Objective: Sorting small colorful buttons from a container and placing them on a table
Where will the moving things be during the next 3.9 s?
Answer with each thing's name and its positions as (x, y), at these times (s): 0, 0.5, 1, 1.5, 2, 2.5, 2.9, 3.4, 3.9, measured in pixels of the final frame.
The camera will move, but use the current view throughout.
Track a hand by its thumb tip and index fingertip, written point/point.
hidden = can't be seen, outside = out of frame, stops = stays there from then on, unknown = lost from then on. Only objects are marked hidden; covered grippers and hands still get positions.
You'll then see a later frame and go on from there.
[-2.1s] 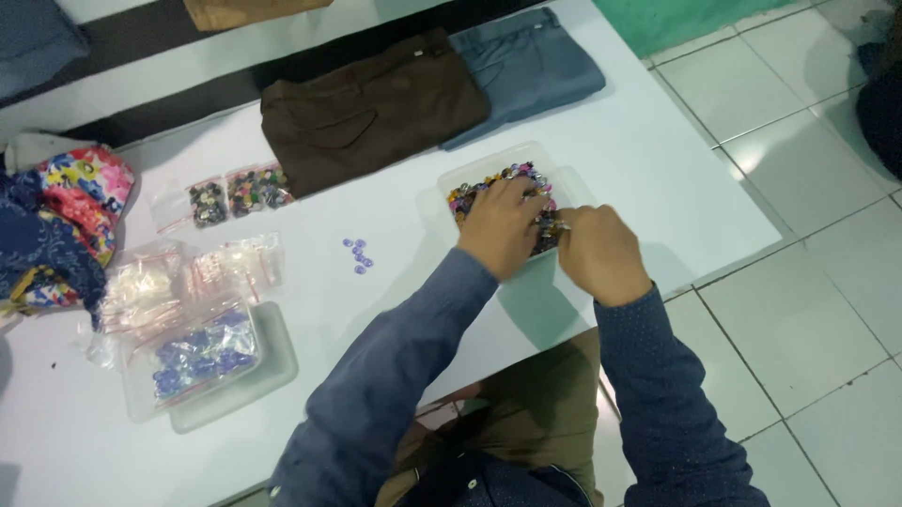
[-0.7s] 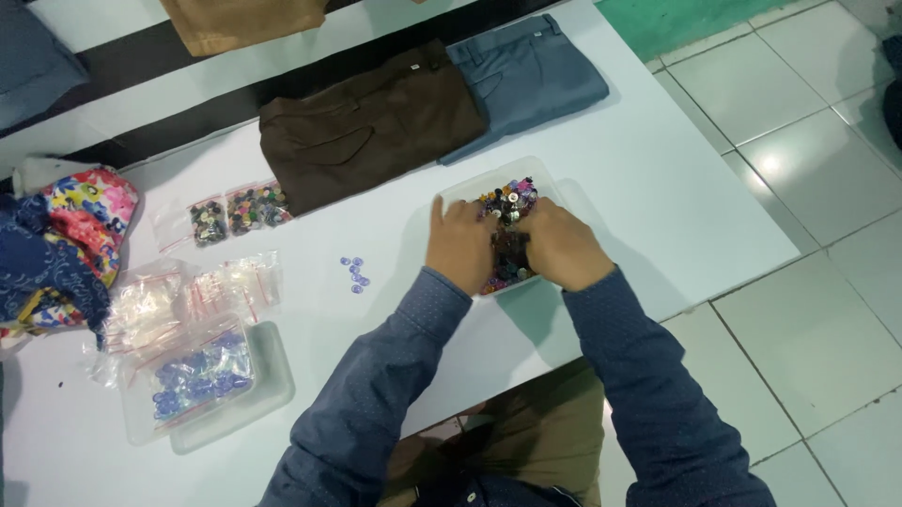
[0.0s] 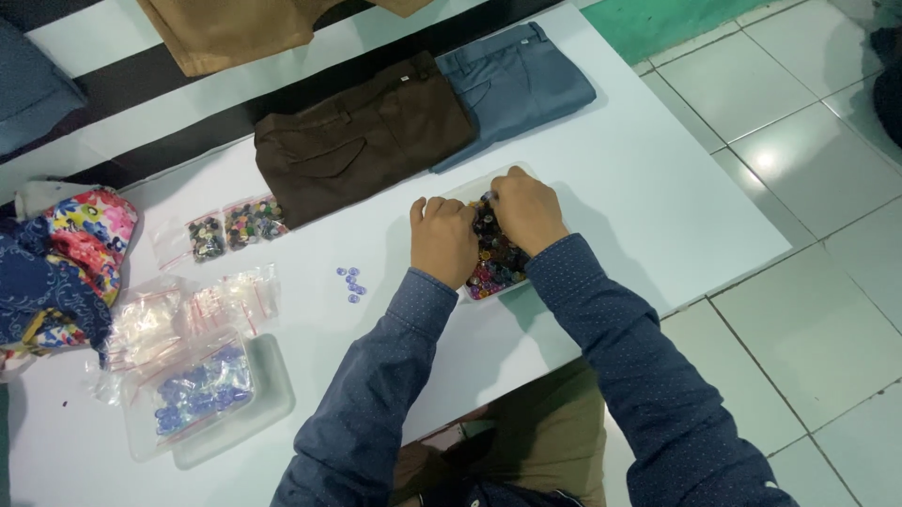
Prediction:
left hand: (466, 230)/(470, 217) (453, 224)/(459, 216) (428, 223)/(442, 209) (474, 227)/(475, 206) (486, 223)/(490, 211) (455, 233)/(453, 231) (471, 242)/(474, 240) (472, 256)/(472, 251) (476, 258)/(478, 251)
right hand: (496, 199)/(501, 199) (497, 215)/(491, 214) (489, 224)/(482, 214) (487, 213)/(483, 205) (506, 220)/(501, 214) (497, 240)/(471, 220) (534, 226)/(518, 207) (504, 241)/(493, 226) (534, 261)/(533, 251)

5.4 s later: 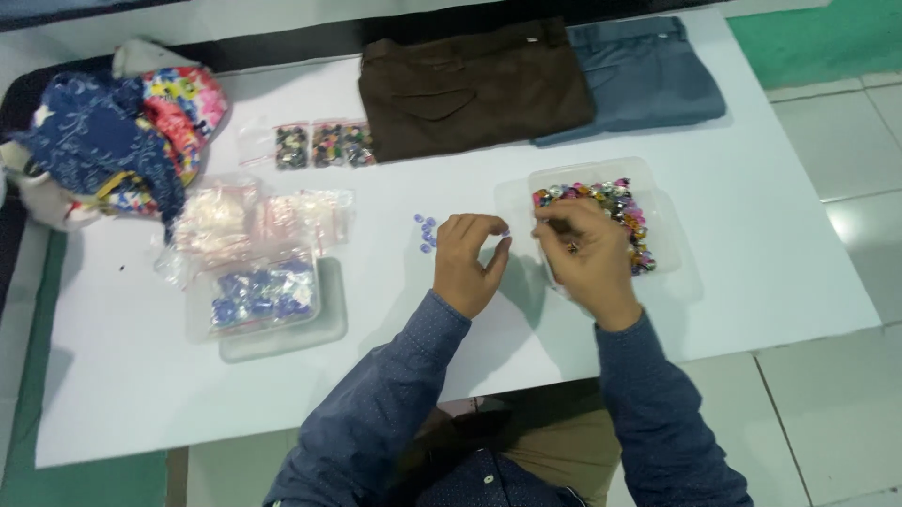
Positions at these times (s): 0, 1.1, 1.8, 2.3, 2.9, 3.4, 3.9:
small clear zip bag: hidden hidden hidden hidden hidden (295, 222) (388, 217)
small purple button: (506, 234) (427, 263) stops
left hand: (505, 239)/(506, 233) (419, 268)/(412, 251) (413, 257)/(413, 233) (376, 239)/(386, 264) (351, 269)/(356, 256) (358, 266)/(357, 261) (364, 230)/(370, 221)
right hand: (537, 226)/(536, 213) (434, 263)/(430, 245) (442, 256)/(429, 237) (427, 242)/(426, 230) (318, 237)/(320, 207) (305, 217)/(303, 213) (400, 194)/(399, 203)

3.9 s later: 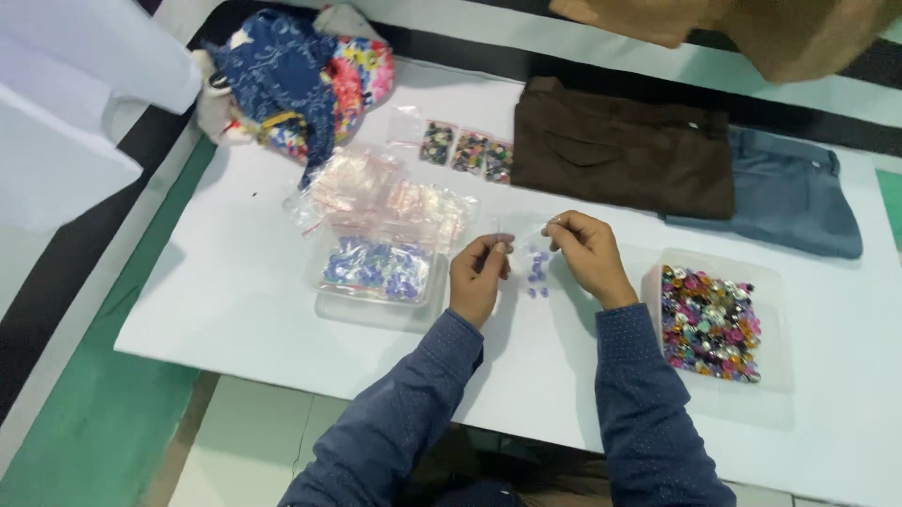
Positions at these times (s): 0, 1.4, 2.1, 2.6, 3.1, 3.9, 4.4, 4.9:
small clear zip bag: (528, 241) (555, 196) (552, 201) (553, 210) (556, 235) (537, 214) (543, 217) (553, 230)
left hand: (500, 244)/(508, 238) (558, 232)/(562, 220) (562, 232)/(559, 231) (544, 231)/(548, 207) (562, 251)/(573, 209) (551, 223)/(536, 190) (556, 231)/(543, 193) (569, 243)/(559, 205)
right hand: (550, 224)/(545, 232) (566, 219)/(562, 212) (563, 220)/(556, 222) (566, 231)/(564, 221) (569, 226)/(567, 223) (558, 263)/(541, 250) (558, 251)/(552, 245) (573, 229)/(570, 215)

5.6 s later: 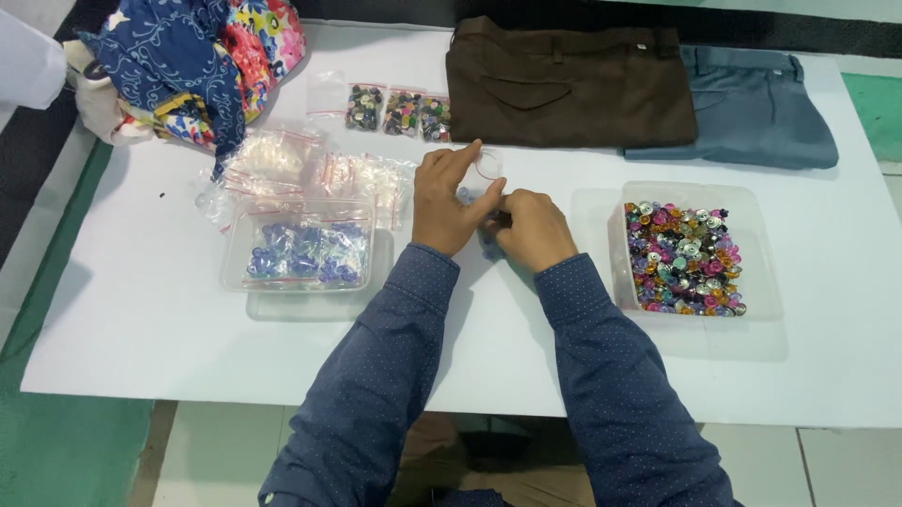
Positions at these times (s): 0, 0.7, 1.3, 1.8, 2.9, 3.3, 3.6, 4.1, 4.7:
small clear zip bag: (482, 173) (496, 186) (487, 175) (494, 182) (499, 186) (506, 193) (519, 181) (505, 185) (490, 207)
bunch of purple buttons: (469, 194) (485, 204) (473, 196) (479, 200) (485, 204) (494, 207) stops
small purple button: (490, 256) (490, 256) (490, 256) (490, 256) (544, 188) hidden hidden hidden hidden
left hand: (502, 183)/(481, 144) (519, 197)/(505, 153) (509, 183)/(488, 143) (515, 191)/(495, 147) (521, 193)/(503, 150) (531, 200)/(513, 156) (528, 196)/(516, 155) (506, 186)/(503, 193) (480, 195)/(474, 197)
right hand: (498, 227)/(495, 214) (506, 164)/(511, 150) (503, 258)/(500, 231) (535, 186)/(534, 173) (543, 191)/(538, 178) (523, 174)/(520, 153) (551, 181)/(530, 146) (519, 187)/(519, 178) (503, 210)/(502, 206)

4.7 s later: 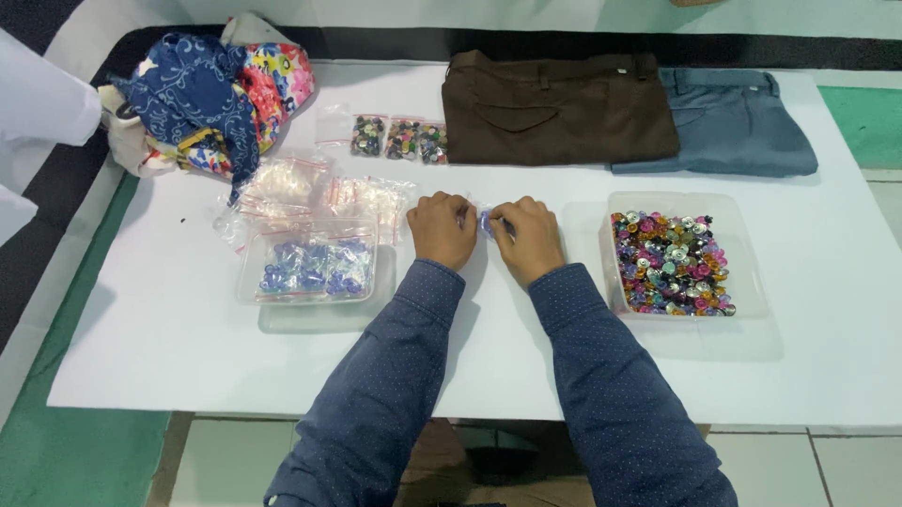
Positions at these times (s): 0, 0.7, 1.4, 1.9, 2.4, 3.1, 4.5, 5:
small clear zip bag: (482, 221) (497, 231) (476, 249) (333, 211) (294, 230) (300, 248) hidden hidden
bunch of purple buttons: (486, 221) (500, 250) (474, 255) (392, 241) (296, 224) (296, 245) hidden hidden
left hand: (472, 210)/(467, 213) (489, 220)/(482, 173) (462, 249)/(459, 218) (331, 232)/(322, 198) (252, 257)/(253, 256) (299, 281)/(295, 274) (413, 289)/(412, 274) (653, 283)/(658, 270)
right hand: (493, 223)/(493, 219) (501, 217)/(506, 198) (481, 213)/(481, 214) (325, 233)/(316, 166) (303, 226)/(303, 219) (305, 234)/(301, 224) (456, 260)/(451, 246) (718, 317)/(716, 300)

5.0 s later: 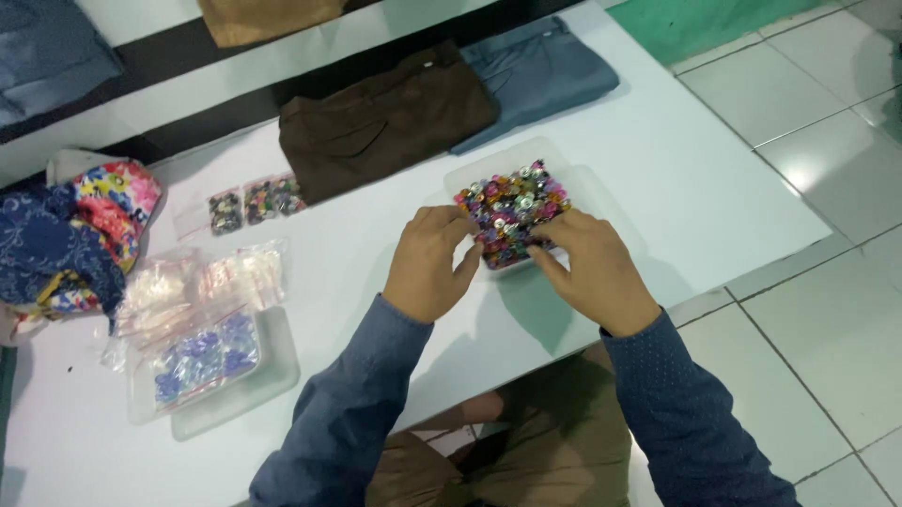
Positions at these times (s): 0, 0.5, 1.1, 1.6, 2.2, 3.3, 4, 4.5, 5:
left hand: (477, 245)/(477, 232) (460, 167)/(490, 157) (430, 182)/(453, 161) (431, 184)/(450, 163) (431, 185)/(448, 163) (439, 182)/(450, 162) (501, 226)/(499, 213) (494, 203)/(499, 195) (491, 212)/(495, 214)
right hand: (533, 252)/(530, 237) (480, 235)/(473, 217) (483, 209)/(476, 183) (529, 191)/(526, 179) (483, 223)/(482, 189) (511, 207)/(506, 196) (536, 216)/(523, 206) (544, 211)/(535, 203) (520, 203)/(507, 196)

